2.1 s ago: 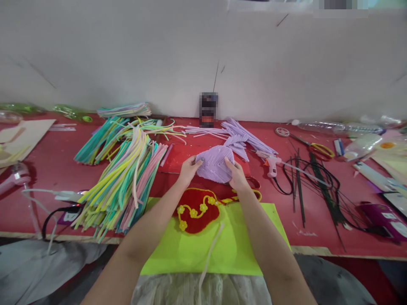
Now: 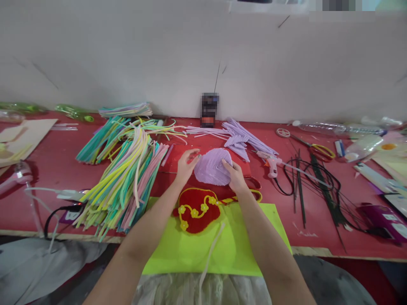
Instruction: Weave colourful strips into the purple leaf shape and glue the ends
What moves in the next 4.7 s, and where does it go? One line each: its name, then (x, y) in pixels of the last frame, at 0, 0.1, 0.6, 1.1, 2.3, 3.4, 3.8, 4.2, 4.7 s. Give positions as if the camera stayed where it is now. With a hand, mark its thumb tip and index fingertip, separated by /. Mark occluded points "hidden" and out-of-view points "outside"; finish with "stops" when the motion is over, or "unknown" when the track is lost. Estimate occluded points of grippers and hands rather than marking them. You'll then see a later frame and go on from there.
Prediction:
left hand: (199, 157)/(199, 152) (202, 159)/(201, 153) (205, 163)/(205, 162) (204, 161)/(204, 162) (206, 170)/(208, 160) (205, 162)/(205, 156) (203, 163)/(203, 160) (201, 162)/(199, 161) (190, 152)/(190, 158)
right hand: (223, 161)/(221, 163) (221, 163)/(219, 165) (213, 171)/(210, 174) (213, 170)/(210, 172) (233, 157)/(230, 157) (229, 158)/(227, 159) (228, 159)/(226, 159) (227, 159)/(226, 159) (233, 157)/(231, 157)

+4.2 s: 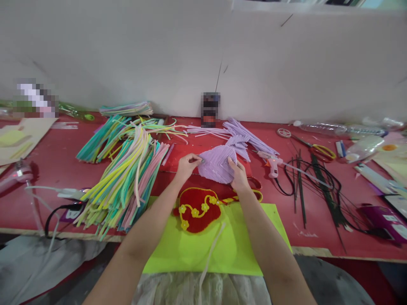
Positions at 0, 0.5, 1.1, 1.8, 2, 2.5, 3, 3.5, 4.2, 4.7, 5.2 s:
purple pipe-cleaner leaf shape: (218, 164) (220, 161) (224, 159) (217, 152) (210, 144) (217, 151) (215, 151) (217, 151) (215, 151) (209, 150) (208, 151)
left hand: (202, 161)/(200, 161) (191, 151)/(191, 158) (208, 166)/(205, 160) (202, 160)/(200, 157) (200, 159)/(197, 155) (209, 167)/(207, 158) (208, 164)/(207, 157) (207, 165)/(207, 161) (208, 165)/(208, 160) (206, 162)/(203, 155) (197, 155)/(198, 150)
right hand: (228, 159)/(227, 159) (234, 157)/(232, 157) (237, 156)/(234, 155) (239, 154)/(229, 154) (240, 154)/(229, 155) (223, 162)/(221, 161) (218, 165)/(217, 162) (218, 167)/(218, 164) (219, 166)/(217, 162) (220, 164)/(222, 152) (220, 163)/(222, 152)

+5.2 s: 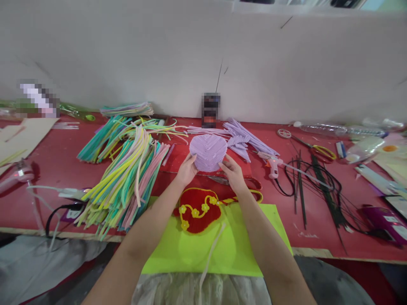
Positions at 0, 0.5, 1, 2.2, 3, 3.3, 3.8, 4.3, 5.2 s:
purple pipe-cleaner leaf shape: (208, 152) (204, 150) (204, 150) (202, 149) (197, 148) (198, 147) (202, 148) (219, 159) (205, 161)
left hand: (197, 155)/(198, 151) (193, 154)/(194, 149) (193, 154)/(194, 149) (192, 153)/(193, 149) (188, 152)/(188, 147) (188, 152)/(189, 146) (196, 155)/(197, 148) (203, 159)/(200, 145) (196, 161)/(194, 149)
right hand: (221, 164)/(223, 153) (227, 160)/(226, 152) (220, 163)/(217, 165) (218, 165)/(216, 165) (213, 169)/(215, 174) (218, 165)/(217, 165) (222, 163)/(218, 155) (231, 158)/(227, 157) (214, 160)/(219, 151)

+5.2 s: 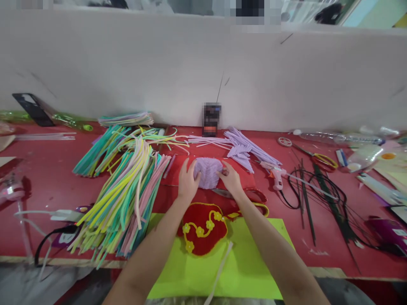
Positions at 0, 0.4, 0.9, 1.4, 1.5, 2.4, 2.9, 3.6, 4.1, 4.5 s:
pale pink pipe cleaner: hidden hidden hidden (216, 121) (235, 108) (221, 154) stops
left hand: (198, 173)/(196, 161) (210, 182)/(209, 169) (209, 182)/(209, 169) (209, 182)/(209, 170) (209, 182)/(208, 169) (194, 153)/(198, 153) (199, 164)/(198, 157) (204, 164)/(205, 157) (208, 159)/(207, 158) (208, 158)/(207, 159)
right hand: (217, 172)/(221, 162) (219, 169)/(217, 161) (217, 147)/(216, 147) (221, 128)/(220, 129) (225, 122)/(224, 124) (239, 150)/(237, 150) (237, 147)/(235, 148) (238, 150)/(236, 149) (230, 150)/(229, 150) (232, 149)/(231, 150)

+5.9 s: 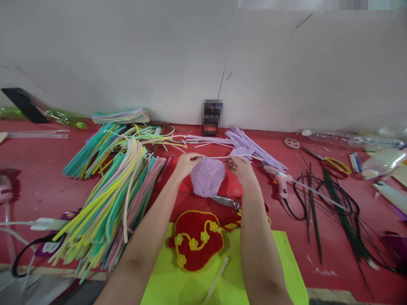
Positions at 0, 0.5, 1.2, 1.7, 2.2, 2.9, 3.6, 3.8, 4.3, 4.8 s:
left hand: (202, 159)/(205, 158) (204, 158)/(208, 156) (205, 156)/(208, 154) (205, 156)/(209, 155) (207, 157)/(210, 155) (206, 155)/(207, 154) (204, 155)/(206, 156) (204, 154)/(204, 158) (205, 154)/(210, 149) (204, 158)/(212, 153)
right hand: (231, 156)/(229, 159) (223, 156)/(222, 154) (219, 158)/(217, 159) stops

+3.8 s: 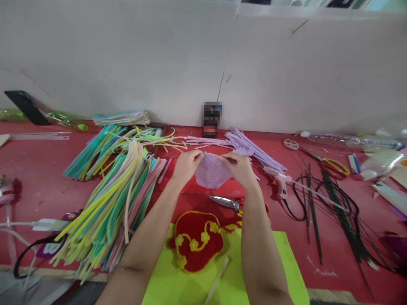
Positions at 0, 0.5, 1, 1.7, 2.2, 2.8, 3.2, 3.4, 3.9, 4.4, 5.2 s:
purple pipe-cleaner leaf shape: (212, 171) (213, 172) (214, 172) (212, 172) (212, 172) (210, 172) (208, 169) (206, 168) (207, 168) (206, 166) (203, 160)
pale pink pipe cleaner: (225, 158) (224, 158) (225, 158) (223, 159) (223, 159) (223, 158) (222, 155) (220, 153) (220, 152) (219, 150) (215, 142)
left hand: (204, 155)/(205, 159) (205, 155)/(210, 151) (204, 159)/(212, 155) (204, 158)/(208, 157) (204, 157)/(206, 160) (201, 156)/(204, 158) (198, 154)/(200, 155) (196, 152)/(198, 154) (196, 152)/(198, 155) (194, 150)/(197, 151) (186, 146)/(189, 147)
right hand: (220, 158)/(219, 160) (221, 159)/(219, 160) (220, 159)/(217, 160) (219, 159)/(217, 161) (219, 159)/(217, 160) (223, 160)/(220, 160) (225, 159)/(222, 157) (226, 158)/(224, 156) (226, 154)/(224, 154) (227, 155)/(223, 154) (224, 153)/(218, 150)

